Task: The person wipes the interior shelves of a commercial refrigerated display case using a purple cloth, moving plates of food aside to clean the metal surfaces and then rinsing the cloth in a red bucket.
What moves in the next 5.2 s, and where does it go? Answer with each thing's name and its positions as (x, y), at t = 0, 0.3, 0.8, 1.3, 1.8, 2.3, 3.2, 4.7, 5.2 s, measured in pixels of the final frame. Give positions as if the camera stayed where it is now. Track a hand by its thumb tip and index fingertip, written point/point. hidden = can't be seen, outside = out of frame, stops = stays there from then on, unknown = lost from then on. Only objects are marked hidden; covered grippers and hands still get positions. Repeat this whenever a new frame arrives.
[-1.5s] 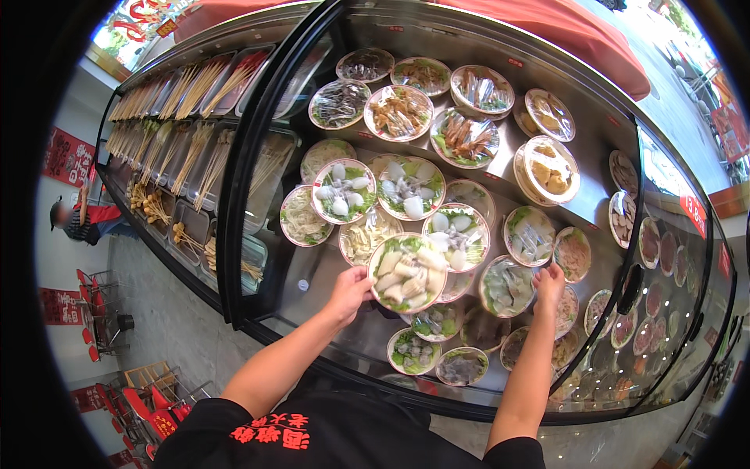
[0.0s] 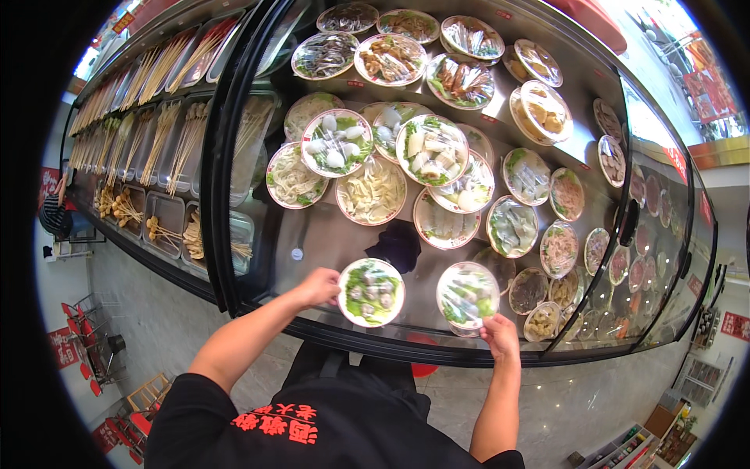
purple cloth: (396, 246) (396, 246) (396, 246) (380, 243) (401, 253) (300, 228) (257, 280) (254, 241) (256, 267)
plate of meatballs on lettuce: (370, 292) (354, 198) (364, 124) stops
plate of meatballs on lettuce: (468, 294) (517, 229) (520, 194) stops
left hand: (341, 291)/(345, 289) (321, 220)/(326, 216) (340, 146)/(343, 143) (250, 177)/(252, 167) (210, 212)/(208, 199) (211, 213)/(211, 203) stops
right hand: (484, 316)/(484, 316) (521, 260)/(522, 259) (523, 229)/(519, 229) (402, 254)/(416, 235) (457, 248)/(471, 249) (342, 215)/(360, 215) (289, 274)/(281, 267) (288, 221)/(289, 205) (283, 276)/(276, 264)

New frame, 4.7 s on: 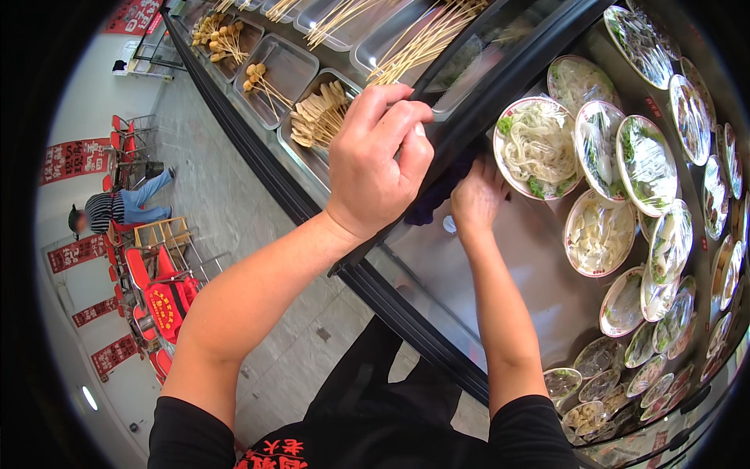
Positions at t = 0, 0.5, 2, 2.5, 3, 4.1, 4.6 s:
purple cloth: (439, 193) (416, 228) (414, 321) (500, 390) (419, 352) (433, 249) (508, 341)
left hand: (410, 122)/(424, 113) (416, 118)/(428, 107) (433, 113)/(439, 107) (425, 113)/(429, 112) (425, 115)/(429, 109) (408, 120)/(418, 112) (408, 120)/(418, 110)
right hand: (465, 177)/(479, 158) (416, 235)/(416, 216) (372, 290)/(379, 269) (475, 399)/(489, 381) (460, 324)/(473, 310) (397, 257)/(388, 246) (495, 351)/(488, 342)

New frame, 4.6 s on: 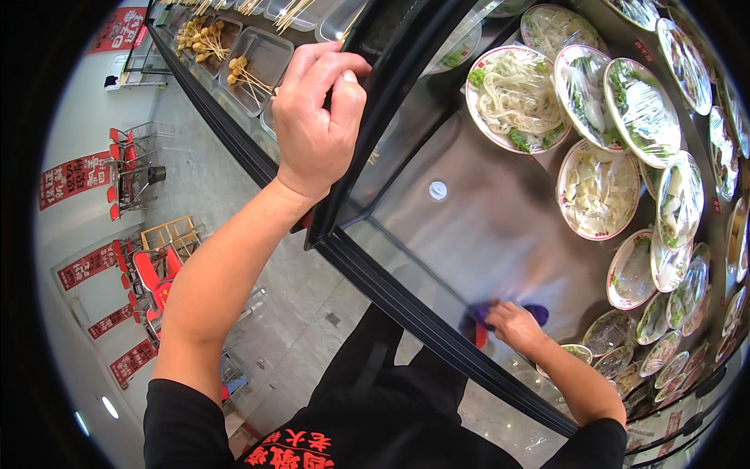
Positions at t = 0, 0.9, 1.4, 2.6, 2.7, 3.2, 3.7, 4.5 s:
purple cloth: (506, 314) (455, 190) (559, 298) (506, 315) (519, 334) (407, 186) (376, 213) (358, 210)
left hand: (345, 75)/(358, 65) (324, 68)/(337, 52) (327, 63)/(338, 49) (315, 69)/(323, 57) (320, 74)/(328, 64) (324, 83)/(336, 74) (334, 74)/(344, 69) (346, 74)/(357, 67)
right hand: (496, 326)/(487, 317) (475, 161)/(469, 139) (593, 303)/(605, 290) (497, 331)/(485, 318) (516, 350)/(505, 337) (416, 187)/(420, 164) (382, 228)/(380, 222) (352, 246)/(350, 225)

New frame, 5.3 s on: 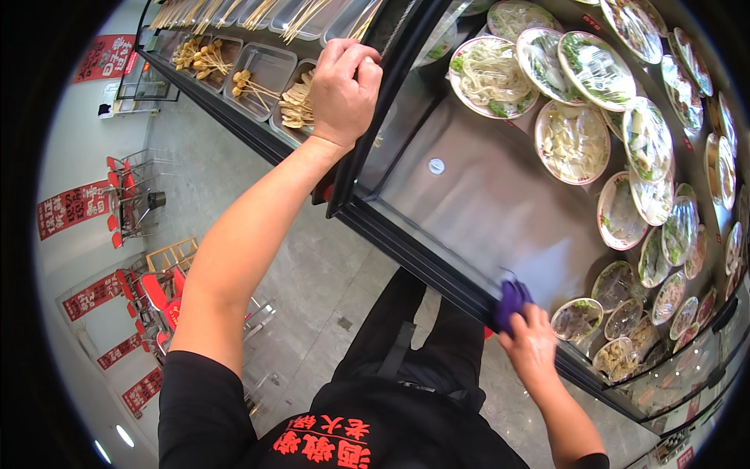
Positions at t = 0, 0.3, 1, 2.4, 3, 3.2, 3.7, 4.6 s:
purple cloth: (511, 304) (584, 359) (544, 345) (494, 308) (555, 244) (525, 207) (422, 159) (543, 299)
left hand: (365, 59)/(371, 55) (367, 61)/(371, 56) (351, 54)/(357, 47) (362, 55)/(364, 52) (361, 63)/(366, 60) stops
right hand: (504, 338)/(515, 326) (573, 382)/(582, 374) (543, 366)/(546, 346) (506, 327)/(504, 315) (586, 242)/(600, 243) (522, 197)/(541, 186) (411, 167)/(410, 145) (538, 319)/(539, 314)

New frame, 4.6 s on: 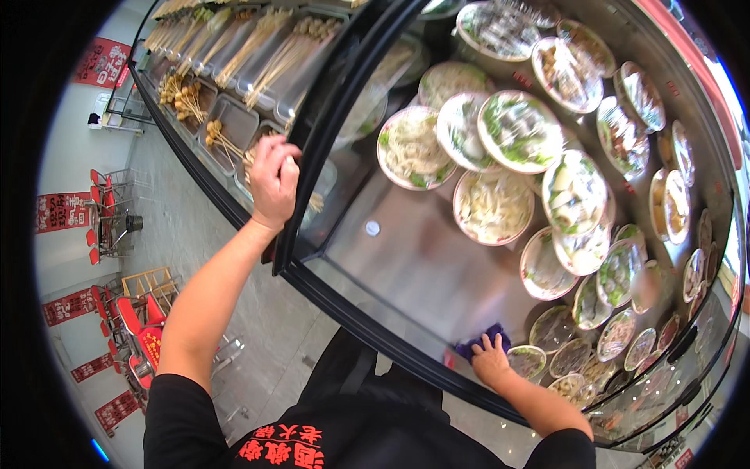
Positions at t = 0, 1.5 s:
purple cloth: (482, 342) (496, 347)
left hand: (288, 159)/(294, 152) (538, 209)/(538, 205)
right hand: (477, 362)/(479, 356) (598, 327)/(600, 324)

